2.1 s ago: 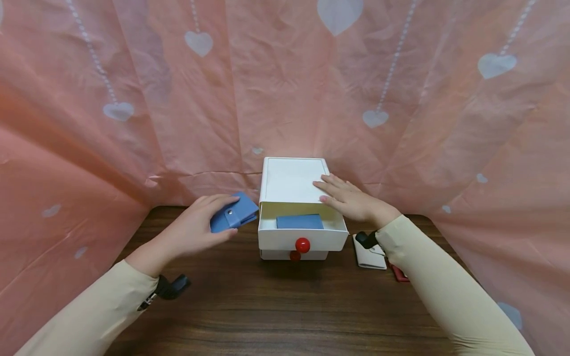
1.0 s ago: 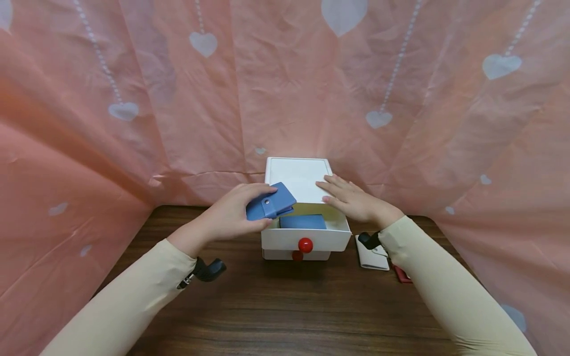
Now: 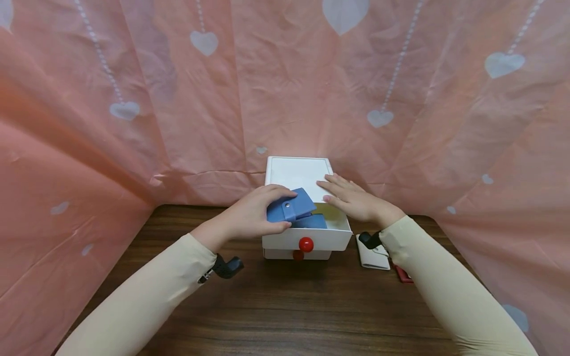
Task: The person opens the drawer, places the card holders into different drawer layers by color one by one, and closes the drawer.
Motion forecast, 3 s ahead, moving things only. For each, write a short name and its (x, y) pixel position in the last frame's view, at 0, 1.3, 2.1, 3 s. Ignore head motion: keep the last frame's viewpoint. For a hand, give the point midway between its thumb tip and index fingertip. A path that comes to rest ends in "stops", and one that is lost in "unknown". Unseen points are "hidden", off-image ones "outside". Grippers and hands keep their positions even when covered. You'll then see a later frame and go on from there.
blue card holder: (290, 207) (295, 218) stops

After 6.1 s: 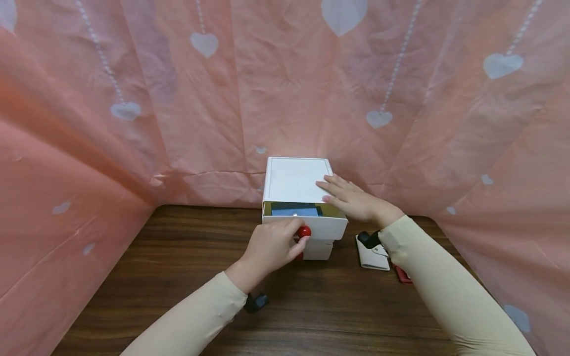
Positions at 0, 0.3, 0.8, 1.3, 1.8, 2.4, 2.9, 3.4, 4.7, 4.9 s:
left hand: (310, 233) (310, 229) (308, 224) (308, 221) (308, 218) (308, 217) (307, 218) (303, 218) (286, 184) (290, 184)

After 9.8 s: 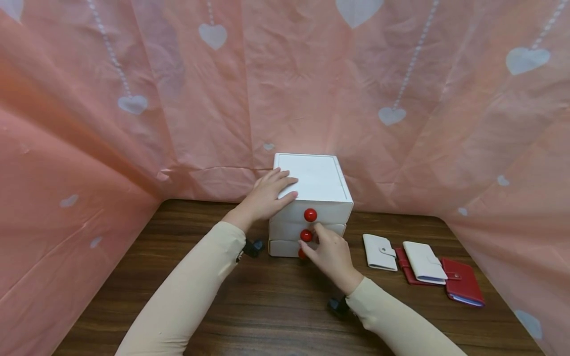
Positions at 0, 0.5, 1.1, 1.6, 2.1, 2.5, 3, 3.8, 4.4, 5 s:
white drawer with red knob: (306, 232) (307, 233) (307, 237) (308, 243) (309, 247) (309, 250) stops
right hand: (311, 238) (311, 237) (311, 245) (311, 254) (313, 261) (312, 267) (312, 270) stops

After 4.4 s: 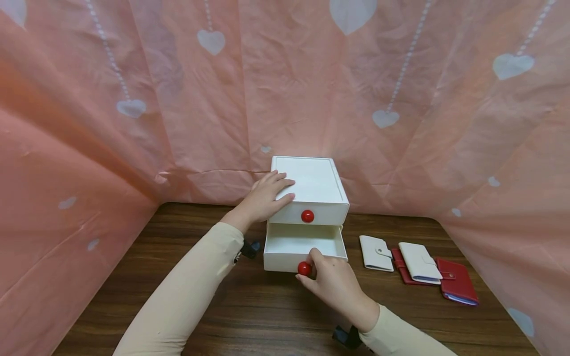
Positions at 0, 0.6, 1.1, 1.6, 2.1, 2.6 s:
right hand: (308, 273) (309, 273) (310, 273) (320, 269) (342, 261) (376, 253)

